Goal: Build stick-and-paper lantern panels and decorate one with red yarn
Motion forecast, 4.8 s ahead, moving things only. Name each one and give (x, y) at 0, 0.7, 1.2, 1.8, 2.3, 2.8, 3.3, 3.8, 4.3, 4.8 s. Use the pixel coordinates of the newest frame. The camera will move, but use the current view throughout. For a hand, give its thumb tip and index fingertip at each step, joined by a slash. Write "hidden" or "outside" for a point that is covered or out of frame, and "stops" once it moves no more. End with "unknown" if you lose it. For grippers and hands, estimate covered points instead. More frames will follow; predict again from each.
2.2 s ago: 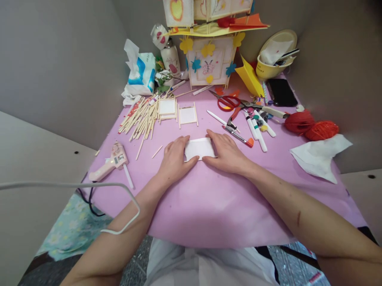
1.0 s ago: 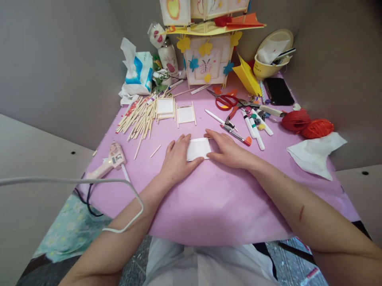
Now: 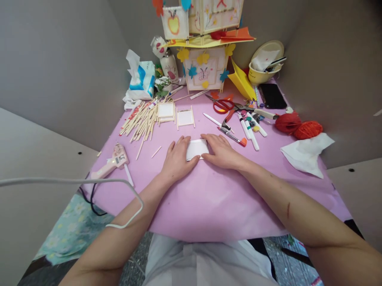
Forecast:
left hand: (198, 157)/(192, 137) (190, 163)/(187, 141) (189, 158)/(187, 140) (180, 172)/(186, 164) (179, 170)/(182, 159) (188, 172)/(195, 160) (190, 171)/(198, 160) (183, 171)/(194, 161) (177, 168)/(182, 154) (192, 167)/(184, 150)
right hand: (204, 154)/(200, 136) (203, 163)/(200, 136) (203, 163)/(200, 136) (203, 172)/(197, 164) (201, 169)/(197, 163) (199, 169)/(194, 162) (206, 161)/(202, 160) (211, 157)/(208, 157) (210, 160)/(208, 162) (210, 161)/(208, 160)

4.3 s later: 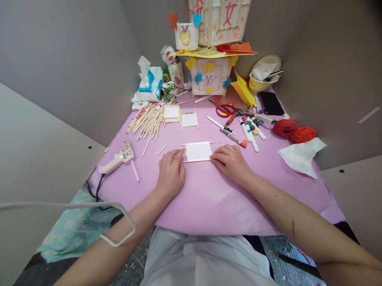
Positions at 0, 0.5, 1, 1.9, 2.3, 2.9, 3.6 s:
left hand: (182, 164)/(187, 152) (196, 165)/(188, 148) (193, 163)/(184, 144) (190, 140)/(191, 138) (192, 146)/(190, 132) (201, 159)/(198, 142) (201, 158)/(199, 140)
right hand: (212, 159)/(210, 160) (213, 159)/(210, 159) (213, 160)/(210, 155) (236, 137)/(235, 132) (220, 149)/(217, 138) (208, 157)/(203, 141) (209, 155)/(204, 140)

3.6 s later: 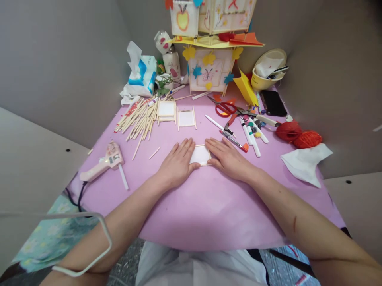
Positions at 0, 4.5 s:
white paper panel with wooden stick frame: (201, 155) (181, 177)

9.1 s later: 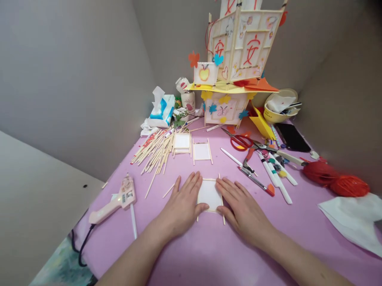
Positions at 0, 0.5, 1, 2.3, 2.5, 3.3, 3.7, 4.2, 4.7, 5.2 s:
white paper panel with wooden stick frame: (209, 195) (210, 192) (225, 211) (226, 231) (224, 229) (229, 230) (229, 226) (225, 229) (216, 207) (213, 206)
left hand: (205, 203)/(204, 178) (203, 193)/(201, 176) (216, 205)/(210, 182) (223, 214)/(220, 216) (221, 211)/(216, 216) (224, 215)/(219, 204) (218, 206)/(212, 209) (216, 203)/(208, 208) (205, 192)/(200, 196) (204, 196)/(206, 189)
right hand: (220, 206)/(214, 185) (226, 199)/(222, 181) (237, 205)/(239, 183) (226, 212)/(227, 215) (228, 210)/(230, 214) (230, 210)/(228, 213) (230, 208)/(228, 210) (232, 201)/(236, 212) (241, 191)/(232, 190) (233, 207)/(225, 199)

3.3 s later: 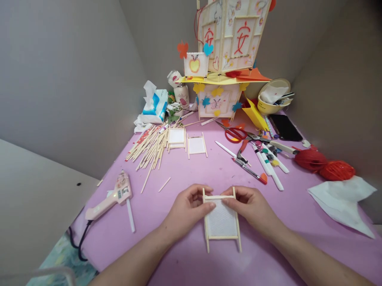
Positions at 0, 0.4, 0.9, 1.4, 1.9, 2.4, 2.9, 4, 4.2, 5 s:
white paper panel with wooden stick frame: (221, 218) (222, 214) (218, 217) (210, 197) (207, 196) (206, 190) (207, 192) stops
left hand: (217, 204)/(213, 194) (212, 196)/(206, 200) (209, 193)/(202, 199) (199, 183)/(195, 188) (198, 187)/(201, 180) (205, 196)/(205, 181) (204, 196)/(206, 180) (205, 197)/(205, 179) (192, 187)/(194, 172) (181, 185)/(187, 184)
right hand: (222, 199)/(222, 202) (222, 196)/(222, 199) (225, 191)/(229, 201) (233, 180)/(225, 180) (226, 196)/(219, 189) (214, 198)/(207, 180) (220, 193)/(210, 178) (205, 198)/(200, 179) (216, 189)/(210, 173) (243, 216)/(242, 218)

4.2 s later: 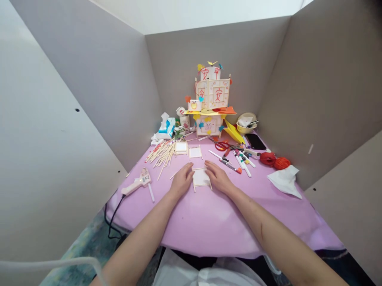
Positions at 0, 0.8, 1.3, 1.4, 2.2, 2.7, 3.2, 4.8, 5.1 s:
white paper panel with wooden stick frame: (201, 177) (200, 176) (200, 176) (200, 176) (196, 173) (194, 172) (192, 167) (186, 154) (203, 164)
left hand: (192, 172)/(194, 164) (186, 170)/(189, 171) (187, 172)/(190, 172) (191, 174)/(190, 175) (187, 174)/(187, 177) (186, 172)/(186, 174) (184, 168)/(185, 171) (183, 157)/(181, 157) (196, 165)/(196, 164)
right hand: (207, 170)/(203, 164) (223, 186)/(223, 188) (233, 181)/(230, 178) (232, 182)/(230, 183) (234, 187)/(234, 191) (217, 185)/(215, 188) (236, 174)/(234, 179) (145, 261)/(146, 241) (164, 277)/(155, 260)

